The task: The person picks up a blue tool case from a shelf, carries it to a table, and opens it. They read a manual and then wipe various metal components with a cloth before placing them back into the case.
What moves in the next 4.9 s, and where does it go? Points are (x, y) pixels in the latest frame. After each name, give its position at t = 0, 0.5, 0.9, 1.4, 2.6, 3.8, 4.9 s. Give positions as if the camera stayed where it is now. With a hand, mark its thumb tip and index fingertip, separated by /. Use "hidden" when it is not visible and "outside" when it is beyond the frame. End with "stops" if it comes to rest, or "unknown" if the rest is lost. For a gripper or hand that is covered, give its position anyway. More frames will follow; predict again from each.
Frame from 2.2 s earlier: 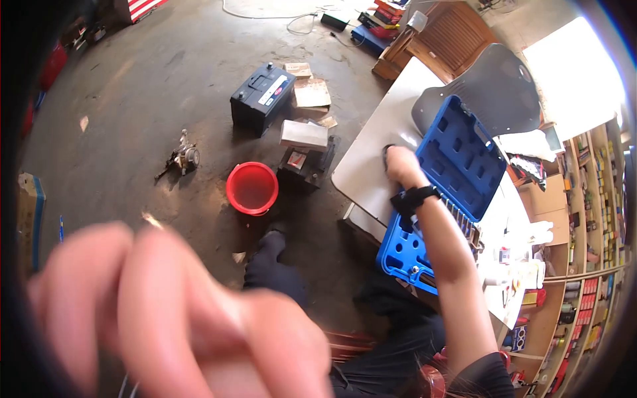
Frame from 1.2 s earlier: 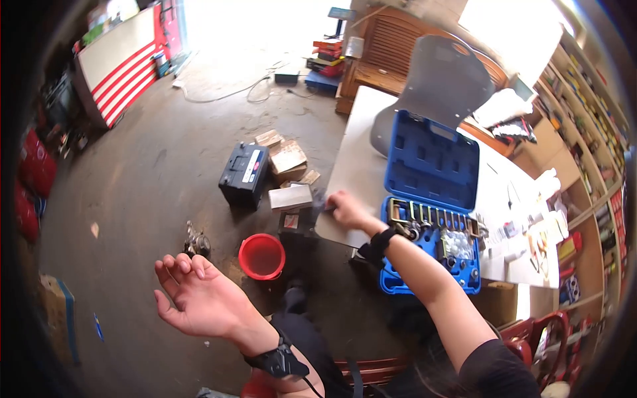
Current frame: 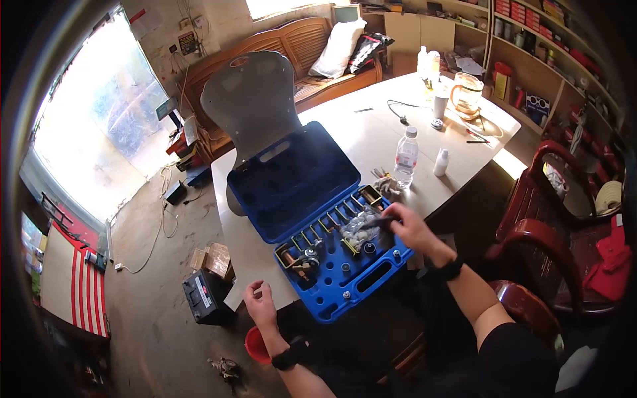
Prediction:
dark gray cloth: (378, 222) (415, 193) stops
printed instruction sheet: (430, 254) (430, 254) (433, 254) (435, 259) (253, 299) (254, 297) (262, 300)
stained off-white rag: (388, 186) (388, 186) (388, 186) (388, 186) (388, 186) (382, 184) (332, 180)
left hand: (264, 285)/(260, 283) (275, 286)/(264, 282) (287, 284)/(268, 276) (292, 285)/(270, 276) (213, 311)/(239, 292) (225, 313)/(206, 298) (325, 281)/(278, 259)
right hand: (390, 224)/(383, 218) (453, 208)/(451, 210) (424, 272)/(426, 277) (433, 270)/(433, 274) (293, 269)/(297, 262) (383, 180)/(383, 177) (331, 179)/(335, 173)

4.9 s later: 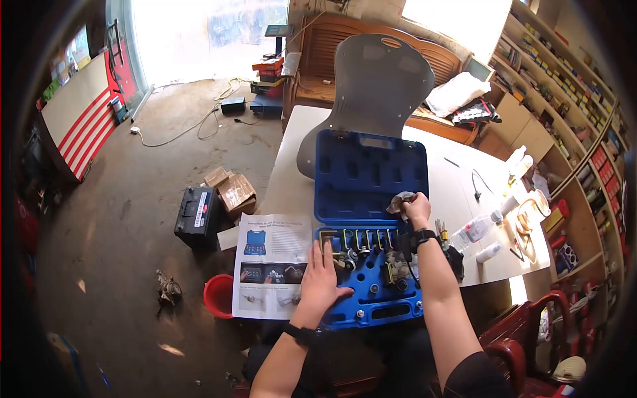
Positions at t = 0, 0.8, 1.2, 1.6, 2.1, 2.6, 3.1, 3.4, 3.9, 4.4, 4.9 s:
stained off-white rag: (400, 203) (416, 207) (335, 206) (376, 209) (401, 177) (364, 159) (338, 176) (341, 168) (348, 173) (345, 175) (399, 181)
right hand: (405, 203)/(410, 200) (418, 206)/(419, 204) (344, 209)/(343, 207) (381, 210)/(381, 208) (404, 173)/(410, 166) (370, 160)/(367, 158) (335, 161)/(345, 144) (338, 151)/(347, 126) (348, 161)/(354, 141) (345, 160)/(353, 134) (401, 172)/(413, 158)

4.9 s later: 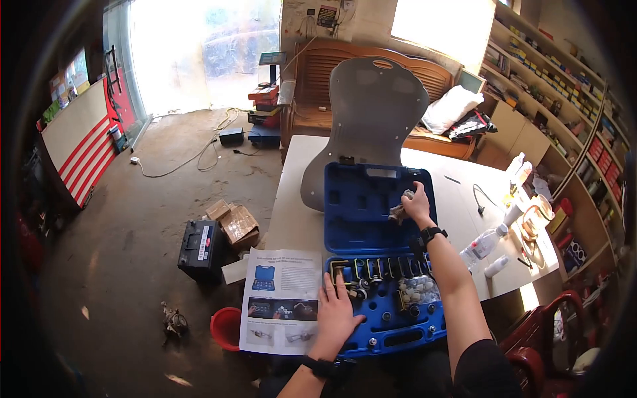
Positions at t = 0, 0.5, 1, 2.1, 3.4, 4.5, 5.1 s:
printed instruction sheet: (282, 301) (282, 301) (282, 301) (282, 301) (263, 258) (303, 277) (336, 239)
stained off-white rag: (402, 206) (402, 207) (394, 195) (406, 239) (421, 275) (358, 327) (393, 299)
left hand: (363, 317)/(338, 275) (363, 316)/(337, 275) (363, 316)/(338, 274) (352, 305)/(328, 272) (227, 281)/(227, 275) (294, 281)/(285, 274) (309, 276)/(310, 272)
right hand: (404, 196)/(414, 181) (405, 189)/(414, 166) (397, 190)/(403, 183) (415, 238)/(408, 225) (432, 264)/(424, 256) (348, 345)/(337, 312) (386, 281)/(381, 283)

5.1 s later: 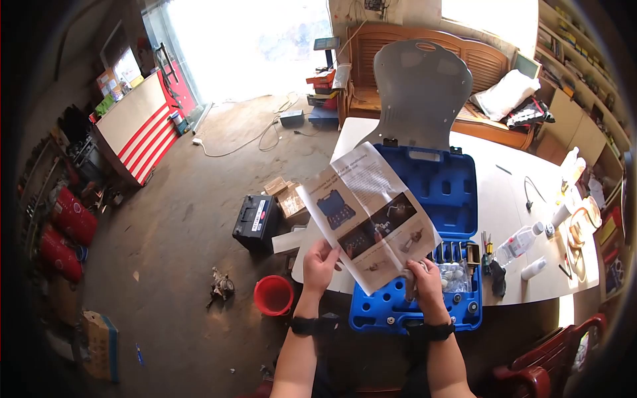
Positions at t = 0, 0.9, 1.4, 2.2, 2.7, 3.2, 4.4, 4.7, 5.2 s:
printed instruction sheet: (369, 217) (390, 214) (435, 171) (412, 183) stops
stained off-white rag: (412, 282) (441, 274) (456, 273) (482, 269) (471, 283) (472, 277) (468, 261) stops
bunch of small metal fittings: (383, 267) (383, 267) (383, 267) (383, 267) (383, 267) (383, 267) (392, 264) (393, 264) (396, 270)
left hand: (335, 247)/(338, 243) (375, 232)/(378, 233) (405, 176)/(404, 173) (365, 268)/(355, 255) (356, 270)/(352, 263) (382, 278)/(379, 263) (391, 275)/(387, 269) (391, 268)/(385, 261) (405, 279)/(403, 263)
right hand: (408, 262)/(404, 264) (454, 248)/(451, 244) (470, 248)/(466, 248) (494, 250)/(491, 250) (475, 268)/(478, 272) (473, 268)/(476, 268) (462, 255)/(462, 255) (463, 257)/(463, 257) (459, 259)/(460, 259)

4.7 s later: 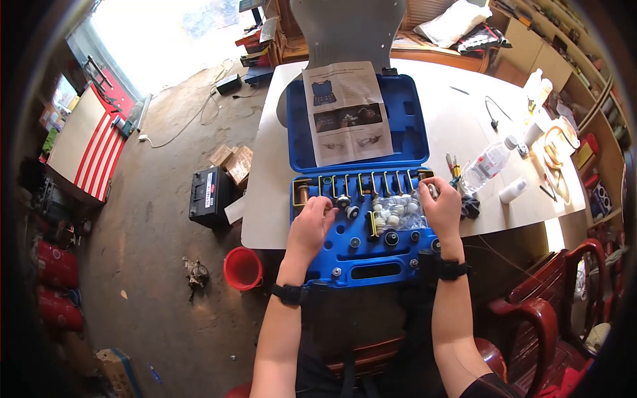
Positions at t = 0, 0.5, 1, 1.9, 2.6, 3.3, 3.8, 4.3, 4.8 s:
stained off-white rag: (432, 191) (428, 192) (434, 192) (432, 192) (439, 192) (439, 191) (431, 201) (423, 205) (418, 207)
bunch of small metal fittings: (340, 206) (348, 212) (343, 212) (275, 206) stops
left hand: (338, 211)/(330, 204) (360, 221)/(353, 202) (351, 215)/(345, 203) (263, 196)/(271, 195) (251, 195)/(265, 183) (251, 195)/(259, 182) (269, 193)/(259, 183) (368, 234)/(367, 211) (383, 235)/(388, 216)
right hand: (424, 184)/(424, 184) (420, 187)/(421, 187) (424, 186)/(426, 186) (424, 184)/(426, 185) (431, 184)/(432, 185) (432, 184)/(434, 184) (417, 210)/(430, 193) (415, 214)/(424, 190) (408, 214)/(418, 197)

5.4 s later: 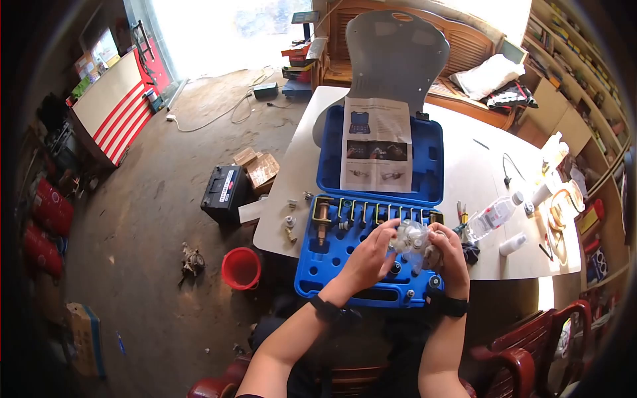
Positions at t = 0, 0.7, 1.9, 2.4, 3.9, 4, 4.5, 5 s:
stained off-white rag: (433, 253) (421, 252) (438, 247) (462, 244) (392, 258) (399, 258) (368, 284) (320, 277)
clear bag of white plastic parts: (411, 242) (262, 209) (266, 221) stops
left hand: (396, 255)/(399, 232) (269, 214)/(264, 205) (330, 240)/(328, 224) (381, 275)/(389, 241) (313, 248)/(299, 256) (312, 247)/(297, 254) (303, 255)/(299, 272) (300, 258)/(303, 271)
right hand: (431, 231)/(427, 234) (418, 231)/(411, 229) (435, 234)/(434, 234) (476, 223)/(471, 222) (396, 261)/(397, 252) (405, 259)/(407, 252) (365, 288)/(371, 283) (327, 278)/(323, 270)

